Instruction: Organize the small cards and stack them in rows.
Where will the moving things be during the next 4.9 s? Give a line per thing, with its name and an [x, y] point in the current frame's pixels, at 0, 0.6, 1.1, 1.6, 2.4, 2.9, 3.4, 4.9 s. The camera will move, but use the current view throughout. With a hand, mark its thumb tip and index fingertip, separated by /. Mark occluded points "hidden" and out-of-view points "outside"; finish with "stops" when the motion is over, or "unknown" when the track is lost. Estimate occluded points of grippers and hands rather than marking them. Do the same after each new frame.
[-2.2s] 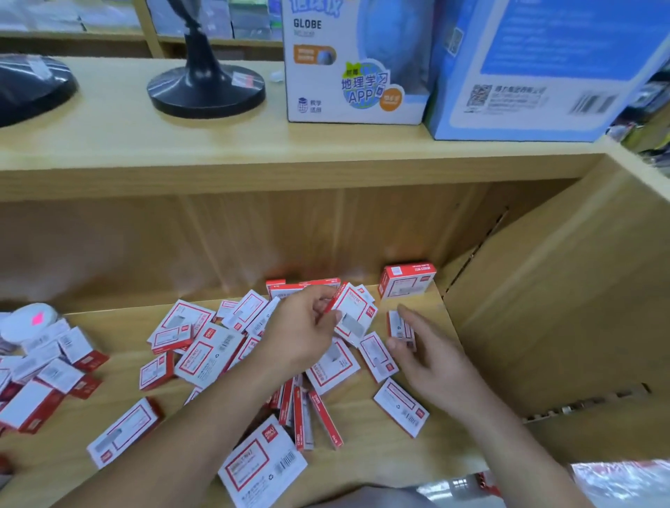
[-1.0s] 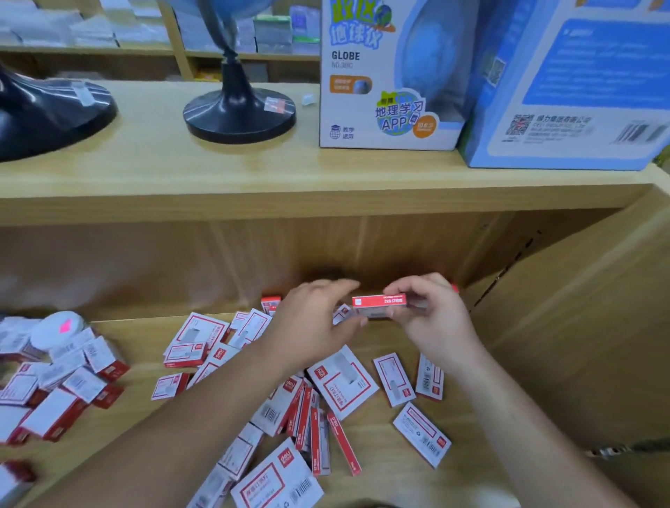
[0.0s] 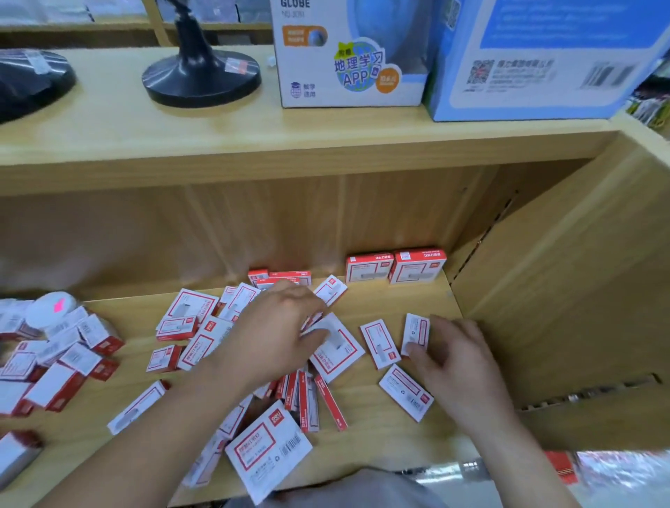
large red and white staple box: [334, 347] [336, 341] [350, 314] [418, 287] [419, 277] stops
large red and white staple box: [268, 450] [268, 450] [268, 450] [268, 450] [268, 450] [268, 450] [268, 450] [326, 335]
small flat red and white box: [330, 402] [330, 402] [330, 402] [330, 402] [330, 402] [330, 402] [332, 413] [350, 404]
left hand: [328, 332]/[324, 312] [340, 374]/[315, 327] [333, 323]/[336, 297] [360, 313]/[359, 288] [373, 339]/[365, 300] [351, 371]/[351, 349] [229, 405]/[221, 388] [301, 366]/[302, 348]
right hand: [411, 349]/[418, 328] [337, 363]/[339, 344] [349, 325]/[363, 284] [436, 302]/[431, 273] [423, 288]/[450, 255] [401, 358]/[410, 342] [297, 441]/[307, 397] [343, 358]/[347, 341]

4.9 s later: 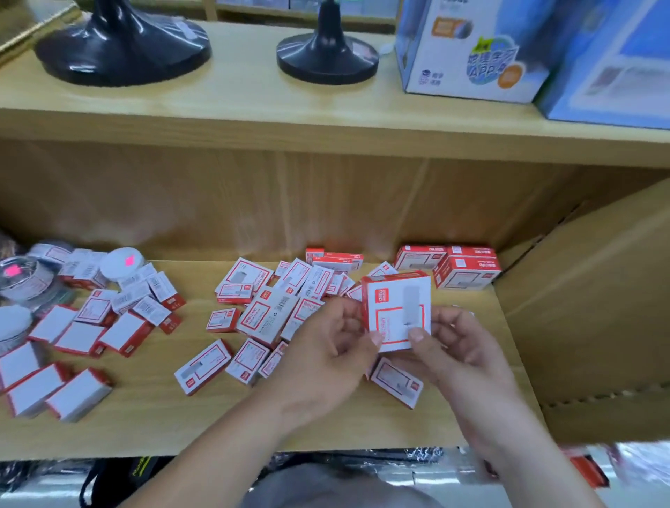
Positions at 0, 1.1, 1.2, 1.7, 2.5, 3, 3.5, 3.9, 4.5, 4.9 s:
large red and white staple box: [398, 311] [478, 287] [477, 284] stops
medium red and white staple box: [301, 319] [301, 319] [301, 319] [301, 319] [301, 319] [323, 322] [417, 294] [403, 291] [432, 280] [432, 282]
small flat red and white box: [397, 381] [397, 381] [397, 381] [397, 381] [387, 358] [407, 389] stops
left hand: [375, 335]/[377, 320] [414, 311]/[412, 300] [403, 311]/[402, 303] [378, 330]/[379, 318] [304, 360]/[281, 329] [315, 348]/[328, 298] [404, 316]/[388, 261] [389, 302]/[399, 277] [422, 281]/[421, 255] [412, 280]/[425, 257]
right hand: [415, 333]/[416, 319] [481, 300]/[493, 277] [477, 299]/[488, 277] [475, 300]/[487, 275] [357, 358]/[371, 321] [374, 333]/[376, 326] [430, 304]/[428, 295] [436, 299]/[436, 266] [446, 270]/[457, 242] [440, 286]/[435, 275]

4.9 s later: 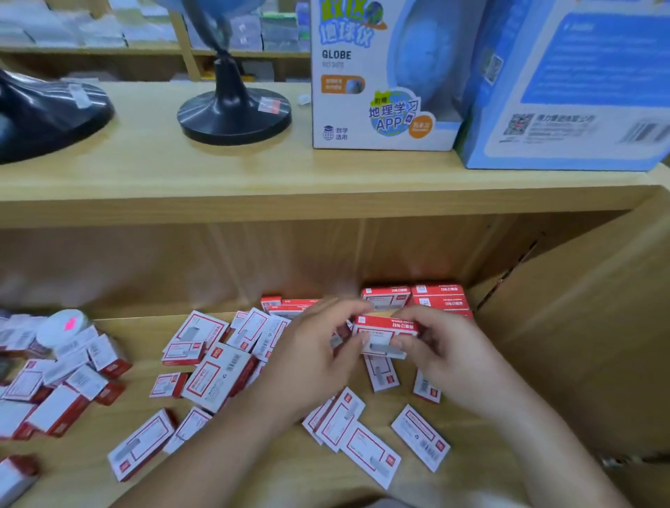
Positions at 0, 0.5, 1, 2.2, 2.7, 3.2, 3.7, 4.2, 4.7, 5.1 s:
medium red and white staple box: [384, 335] [390, 306] [382, 306] [389, 307] stops
left hand: [362, 334]/[373, 308] [374, 311]/[375, 297] [357, 329]/[348, 317] [370, 311]/[353, 312] [338, 329]/[333, 330] [349, 361]/[349, 359] [314, 356]/[315, 355] [299, 362]/[312, 339] outside/[190, 437] [182, 491]/[165, 433]
right hand: [394, 338]/[389, 325] [449, 356]/[446, 350] [396, 319]/[393, 295] [418, 320]/[430, 299] [431, 347]/[435, 327] [414, 325]/[451, 303] [434, 347]/[446, 329] [407, 403]/[411, 385] [294, 439]/[316, 385] [204, 493]/[216, 421]

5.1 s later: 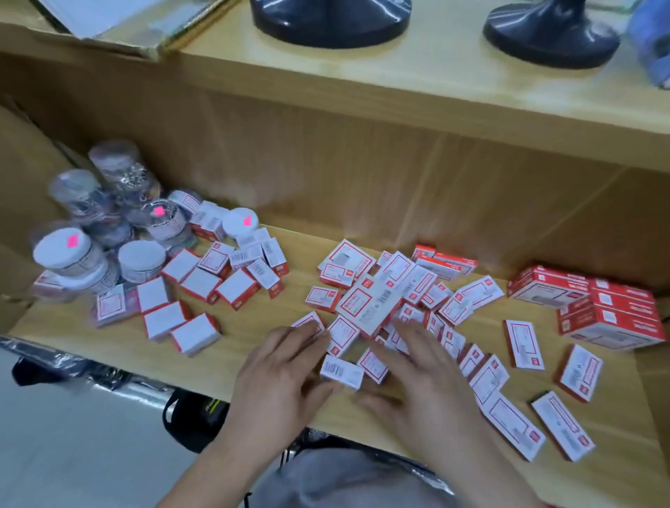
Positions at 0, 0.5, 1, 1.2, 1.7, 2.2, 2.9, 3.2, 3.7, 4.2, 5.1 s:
large greyish staple box with red sides: [370, 303] [371, 302] [365, 288] [349, 299] [406, 309] [372, 326] [375, 311] [370, 311] [355, 323] [385, 320] [413, 318]
oblong red and white box: [307, 324] [307, 324] [307, 324] [307, 324] [307, 324] [307, 324] [307, 324] [307, 324] [298, 327] [309, 314] [339, 336]
small thick red and white box: [340, 335] [340, 335] [340, 335] [340, 335] [340, 335] [340, 335] [340, 335] [340, 335] [268, 321] [242, 341] [242, 341]
small thick box with barcode: [341, 372] [341, 372] [341, 372] [341, 372] [336, 369] [297, 341] [260, 321] [253, 321] [241, 320] [228, 320] [228, 320]
left hand: [338, 387]/[328, 336] [384, 332]/[354, 294] [375, 316]/[366, 265] [351, 326]/[347, 273] [331, 384]/[345, 343] [278, 340]/[293, 331] [249, 323]/[247, 308] [263, 336]/[260, 327] [267, 336]/[258, 312] [297, 345]/[307, 323] [355, 365]/[344, 322]
right hand: [361, 396]/[371, 340] [403, 334]/[396, 326] [385, 356]/[391, 341] [338, 341]/[387, 274] [409, 308]/[440, 314] [372, 324]/[405, 322] [371, 310]/[408, 305] [368, 311]/[403, 307] [352, 323]/[389, 314] [381, 317]/[418, 312] [413, 316]/[450, 316]

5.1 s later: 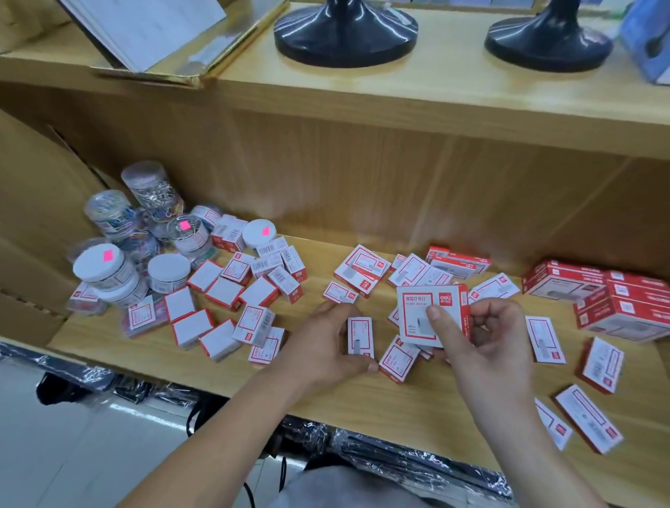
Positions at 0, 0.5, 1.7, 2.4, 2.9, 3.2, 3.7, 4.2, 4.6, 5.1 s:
large greyish staple box with red sides: [433, 314] [464, 314] [639, 336] stops
small flat red and white box: [513, 374] [513, 374] [513, 374] [513, 374] [513, 374] [503, 382] [505, 373] [508, 383] [510, 391] [510, 391]
left hand: [378, 365]/[364, 324] [453, 320]/[449, 283] [565, 376]/[567, 359] [570, 418]/[561, 401] [494, 370]/[499, 353] [429, 371]/[426, 335] [436, 365]/[412, 316] [442, 367]/[436, 297] [391, 310]/[398, 298] [379, 328]/[378, 304]
right hand: [434, 311]/[469, 310] [486, 311]/[494, 299] [631, 353]/outside [605, 410]/[605, 382] [561, 380]/[559, 357] [473, 387]/[483, 343] [475, 387]/[490, 339] [449, 363]/[463, 309] [480, 347]/[482, 310] [453, 277]/[466, 255]

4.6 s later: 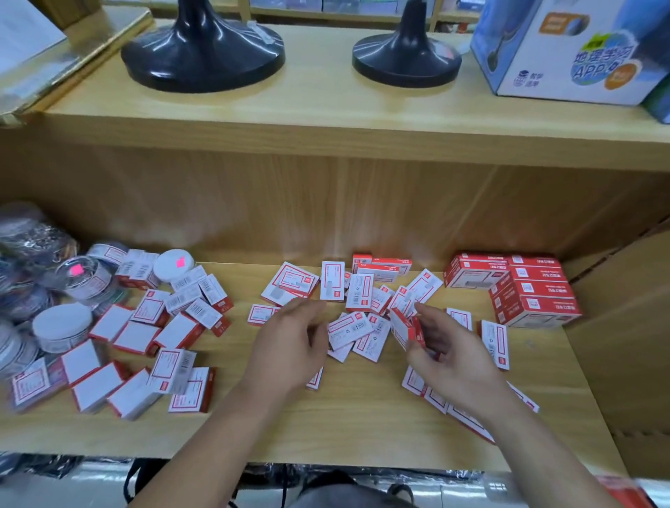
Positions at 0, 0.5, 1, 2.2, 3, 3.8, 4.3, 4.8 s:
medium red and white staple box: [292, 283] [292, 283] [292, 283] [419, 310] [480, 289] [474, 280] stops
small flat red and white box: [460, 320] [460, 320] [460, 320] [460, 320] [460, 320] [460, 320] [460, 320] [420, 322]
small flat red and white box: [494, 344] [494, 344] [494, 344] [494, 344] [494, 344] [494, 344] [494, 344] [444, 333]
small flat red and white box: [435, 397] [435, 397] [435, 397] [435, 397] [435, 397] [435, 397] [435, 397] [400, 365]
small flat red and white box: [415, 379] [415, 379] [415, 379] [415, 379] [415, 379] [415, 379] [415, 379] [377, 352]
left hand: [319, 327]/[326, 313] [308, 347]/[306, 323] [297, 345]/[296, 321] [412, 320]/[402, 299] [467, 290]/[474, 277] [464, 283]/[456, 283] [390, 417]/[376, 354] [354, 365]/[363, 333]
right hand: [406, 349]/[404, 312] [374, 284]/[385, 260] [300, 300]/[301, 273] [434, 308]/[424, 283] [547, 305]/[545, 287] [532, 370]/[530, 358] [435, 418]/[449, 354] [387, 404]/[416, 346]

